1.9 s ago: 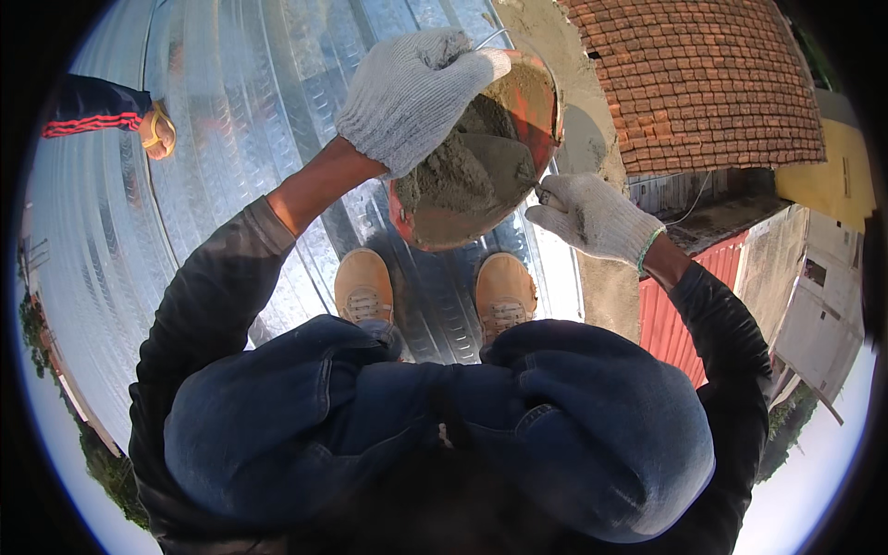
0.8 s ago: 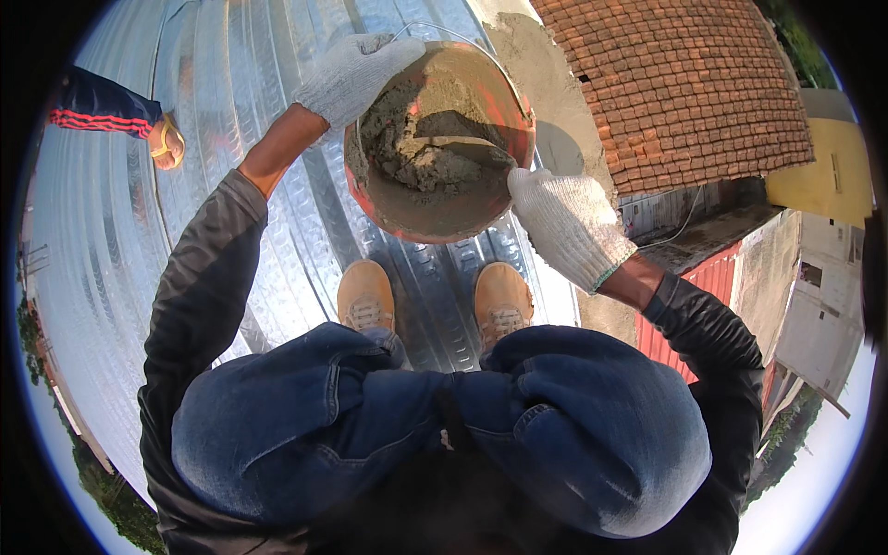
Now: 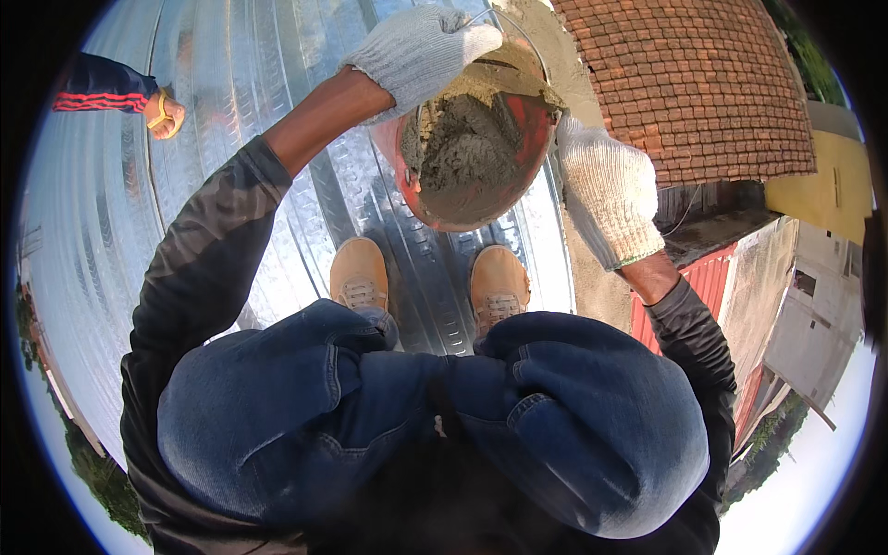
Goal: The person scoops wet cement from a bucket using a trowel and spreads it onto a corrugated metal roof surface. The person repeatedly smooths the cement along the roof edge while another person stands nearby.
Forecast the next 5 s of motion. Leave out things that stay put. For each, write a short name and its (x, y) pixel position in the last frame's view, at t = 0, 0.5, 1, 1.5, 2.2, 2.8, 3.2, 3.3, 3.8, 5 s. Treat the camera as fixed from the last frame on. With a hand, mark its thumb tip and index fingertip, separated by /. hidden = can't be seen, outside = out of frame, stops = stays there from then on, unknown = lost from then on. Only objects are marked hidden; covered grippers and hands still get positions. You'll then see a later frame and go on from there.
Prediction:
orange cement bucket with wire handle: (466, 139) (480, 160) (471, 156) (471, 142) (467, 149) (397, 119) (328, 117) (338, 114) (329, 111) (331, 105)
pointed trowel with wooden handle: (534, 89) (457, 194) (490, 186) (502, 144) (496, 171) (463, 172) (549, 1) outside (491, 66) (530, 23)
left hand: (488, 45)/(470, 47) (508, 89)/(491, 71) (496, 62)/(494, 54) (480, 38)/(481, 42) (499, 56)/(497, 55) (345, 40)/(348, 51) (273, 62)/(278, 79) (276, 62)/(282, 75) (278, 61)/(287, 58) (294, 48)/(297, 58)
right hand: (564, 173)/(568, 154) (485, 221)/(500, 238) (503, 216)/(522, 221) (535, 190)/(552, 179) (515, 208)/(535, 204) (499, 211)/(510, 223) (547, 45)/(556, 56) (549, 22)/(564, 24) (522, 82)/(510, 96) (526, 27)/(547, 40)

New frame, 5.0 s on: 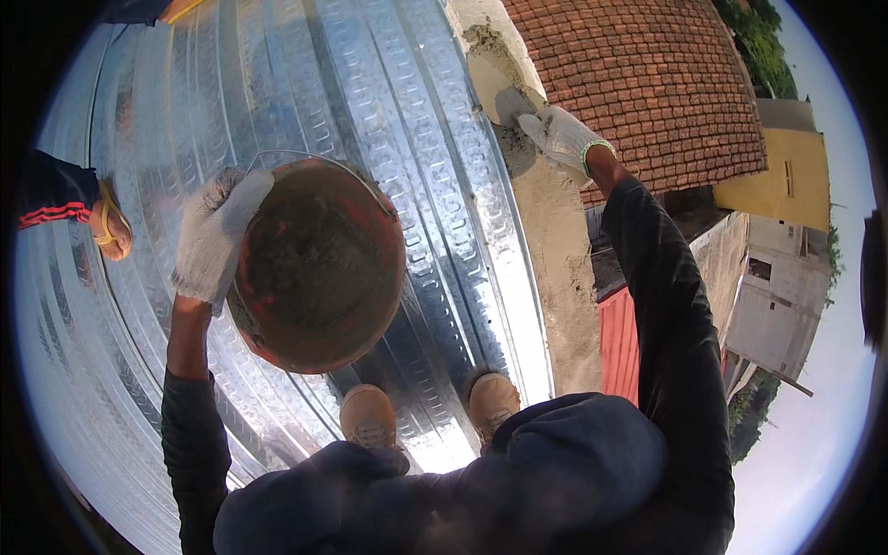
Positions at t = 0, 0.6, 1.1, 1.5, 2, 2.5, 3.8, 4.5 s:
pointed trowel with wooden handle: (520, 114) (538, 175) (534, 117) (527, 92) (527, 100) (538, 127) (545, 123) (558, 153)
right hand: (517, 122)/(534, 131) (544, 188)/(555, 202) (544, 121)/(559, 128) (533, 94)/(546, 104) (533, 104)/(549, 127) (544, 143)/(553, 165) (553, 137)/(560, 157) (561, 181)/(567, 191)

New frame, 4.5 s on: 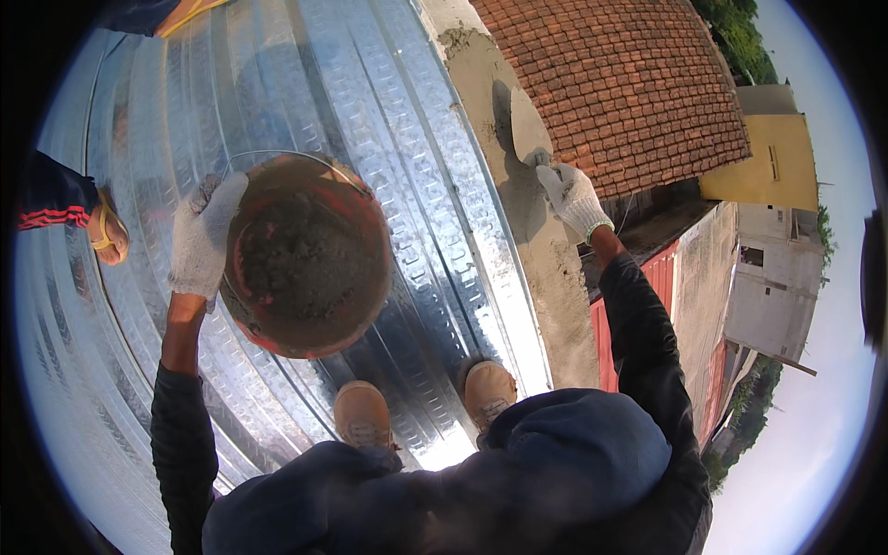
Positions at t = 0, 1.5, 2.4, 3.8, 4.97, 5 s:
pointed trowel with wooden handle: (533, 143) (523, 160) (490, 72) (485, 145) (563, 184) (561, 186)
left hand: (233, 186)/(243, 188) (250, 175)/(252, 194) (241, 182)/(245, 198) (260, 172)/(259, 188) stops
right hand: (537, 169)/(545, 179) (545, 175)/(560, 181) (490, 78)/(505, 80) (492, 157)/(482, 181) (577, 198)/(578, 218) (575, 199)/(578, 219)

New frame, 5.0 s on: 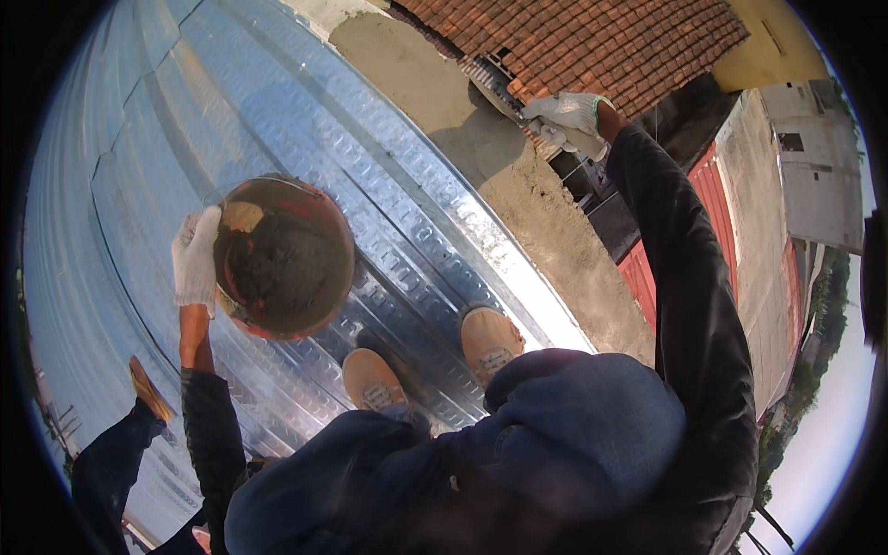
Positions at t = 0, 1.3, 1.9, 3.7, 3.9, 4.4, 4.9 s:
pointed trowel with wooden handle: (506, 104) (519, 156) (595, 171) (546, 179) stops
left hand: (213, 208)/(217, 221) (209, 204)/(216, 210) (207, 199)/(212, 208) stops
right hand: (527, 111)/(539, 130) (549, 163)/(562, 159) (592, 223)/(605, 211) (554, 225)/(564, 219) (554, 223)/(565, 217) (551, 219)/(565, 216) (547, 225)/(559, 221)

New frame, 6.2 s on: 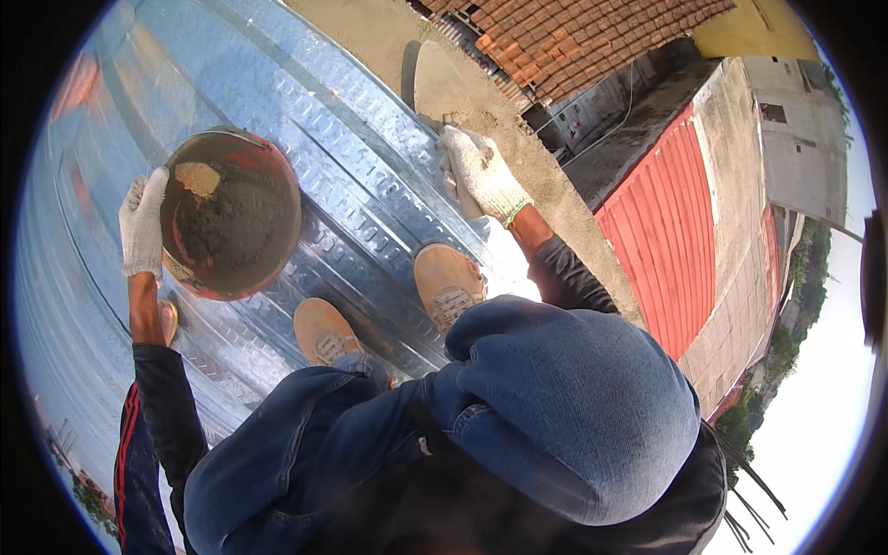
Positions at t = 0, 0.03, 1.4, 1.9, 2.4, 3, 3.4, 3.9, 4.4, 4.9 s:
orange cement bucket with wire handle: (229, 214) (234, 210) (221, 235) (218, 220) (171, 220) (196, 296) (185, 305) (165, 279) (110, 189) (110, 76)
pointed trowel with wooden handle: (443, 100) (459, 97) (287, 222) (228, 181) (147, 224) (92, 295) (78, 242) (210, 45) (241, 43) (255, 34)
left hand: (164, 167)/(168, 182) (166, 165)/(171, 181) (177, 169)/(196, 161) (157, 192)/(172, 190) (139, 260)/(145, 251) (161, 345)/(168, 334) (147, 345)/(157, 340) (117, 298)/(129, 295) (64, 236)/(76, 235) unknown
right hand: (455, 135)/(452, 150) (463, 140)/(462, 150) (309, 233)/(339, 228) (278, 208)/(280, 186) (175, 269)/(207, 233) (104, 306)/(125, 301) (87, 255)/(100, 261) (207, 85)/(214, 87) (241, 83)/(249, 83) (242, 78)/(249, 77)

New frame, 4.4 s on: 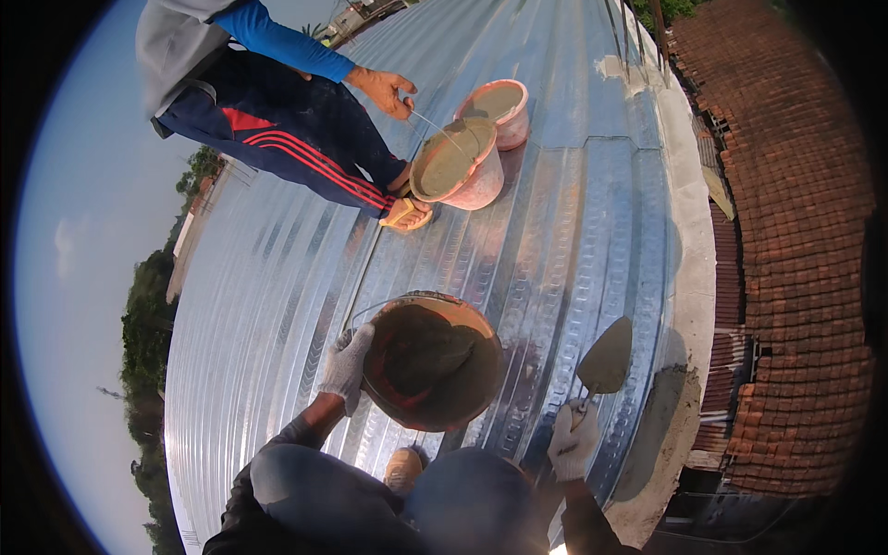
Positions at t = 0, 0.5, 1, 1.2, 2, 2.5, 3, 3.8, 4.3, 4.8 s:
orange cement bucket with wire handle: (429, 361) (514, 292) (543, 244) (535, 255) (528, 253) (523, 257) (534, 254) (535, 255) (522, 257) (515, 259)
pointed trowel with wooden handle: (601, 372) (613, 379) (602, 365) (591, 330) (530, 277) (581, 254) (560, 275) (527, 287) (638, 313) (715, 270)
left hand: (368, 326)/(377, 333) (450, 222)/(458, 229) (522, 179)/(514, 193) (532, 202)/(521, 211) (516, 203)/(513, 218) (515, 224)/(514, 237) (524, 215)/(519, 226) (500, 209)/(498, 216) (480, 202)/(484, 202) (470, 203)/(476, 203)
right hand: (564, 410)/(568, 411) (567, 412)/(573, 410) (575, 405)/(583, 403) (577, 381)/(587, 381) (523, 314)/(545, 325) (586, 292)/(602, 292) (577, 310)/(592, 310) (527, 314)/(544, 328) (619, 351)/(626, 372) (710, 313)/(718, 312)

